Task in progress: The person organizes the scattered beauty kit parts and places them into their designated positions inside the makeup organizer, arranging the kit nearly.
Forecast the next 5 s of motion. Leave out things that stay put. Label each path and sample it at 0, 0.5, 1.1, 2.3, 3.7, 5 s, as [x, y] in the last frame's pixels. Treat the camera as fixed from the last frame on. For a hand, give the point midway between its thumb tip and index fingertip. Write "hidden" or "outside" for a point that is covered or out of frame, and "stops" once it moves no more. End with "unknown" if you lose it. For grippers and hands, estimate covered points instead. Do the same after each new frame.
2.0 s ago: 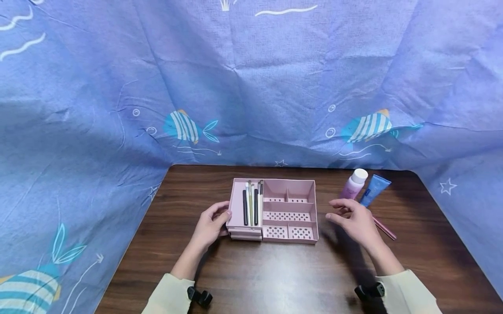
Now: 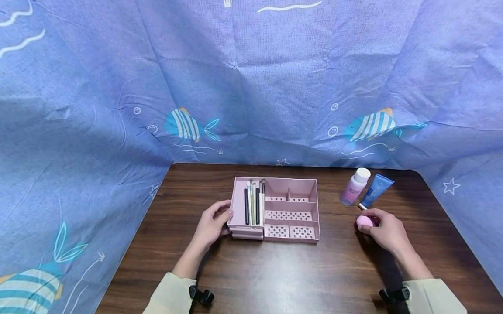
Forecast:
pink makeup sponge: [365, 222] [352, 217] [328, 211] [289, 222] [277, 229] [277, 229]
right hand: [364, 222] [350, 218] [327, 210] [287, 223] [279, 232] [317, 218]

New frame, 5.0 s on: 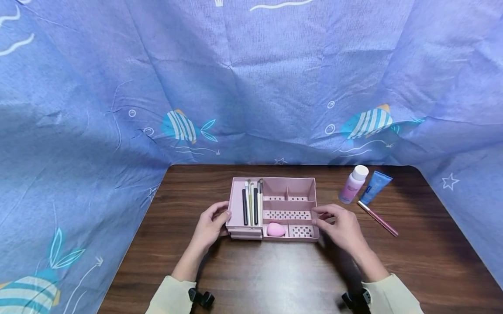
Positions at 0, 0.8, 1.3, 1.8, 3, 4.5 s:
pink-handled makeup brush: [378, 218] [378, 218] [377, 217] [379, 218] [362, 209] [300, 206]
right hand: [315, 217] [357, 214] [373, 217] [379, 220] [369, 211] [307, 203]

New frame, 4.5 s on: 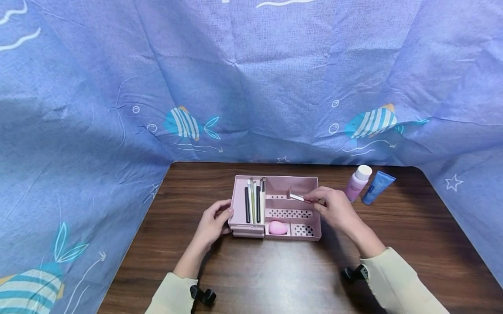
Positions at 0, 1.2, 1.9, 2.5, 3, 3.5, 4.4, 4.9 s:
pink-handled makeup brush: [310, 202] [289, 213] hidden hidden hidden hidden hidden hidden
right hand: [310, 202] [289, 214] [289, 213] [301, 209] [323, 203] [353, 202] [381, 201] [385, 191]

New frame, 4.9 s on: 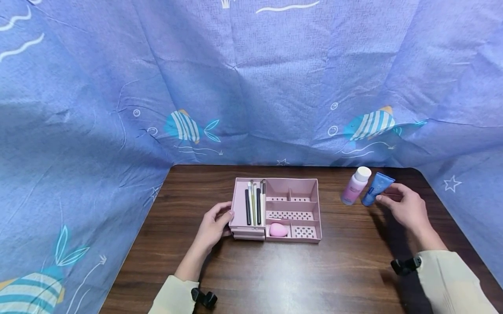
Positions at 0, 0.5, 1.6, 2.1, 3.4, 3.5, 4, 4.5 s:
blue cosmetic tube: [378, 188] [378, 188] [387, 189] [362, 180] [293, 181] [290, 181] [281, 185] [278, 190]
right hand: [384, 192] [382, 192] [392, 193] [367, 183] [295, 182] [292, 183] [283, 189] [279, 195]

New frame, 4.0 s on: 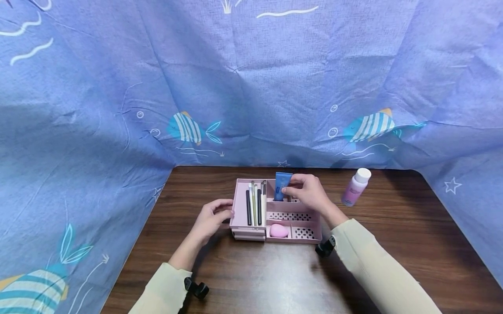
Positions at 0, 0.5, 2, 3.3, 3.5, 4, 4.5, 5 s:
right hand: [283, 189] [280, 195] [287, 194] [319, 197] [326, 198] [343, 201] [359, 200] [366, 190]

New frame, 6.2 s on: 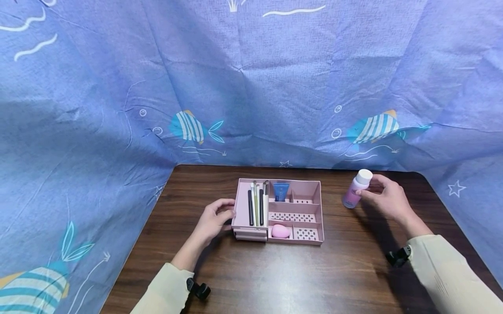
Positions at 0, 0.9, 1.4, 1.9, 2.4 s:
pink bottle with white cap: [358, 188] [345, 173] [325, 176] [315, 184] [311, 189]
right hand: [364, 187] [350, 171] [330, 175] [320, 183] [315, 190]

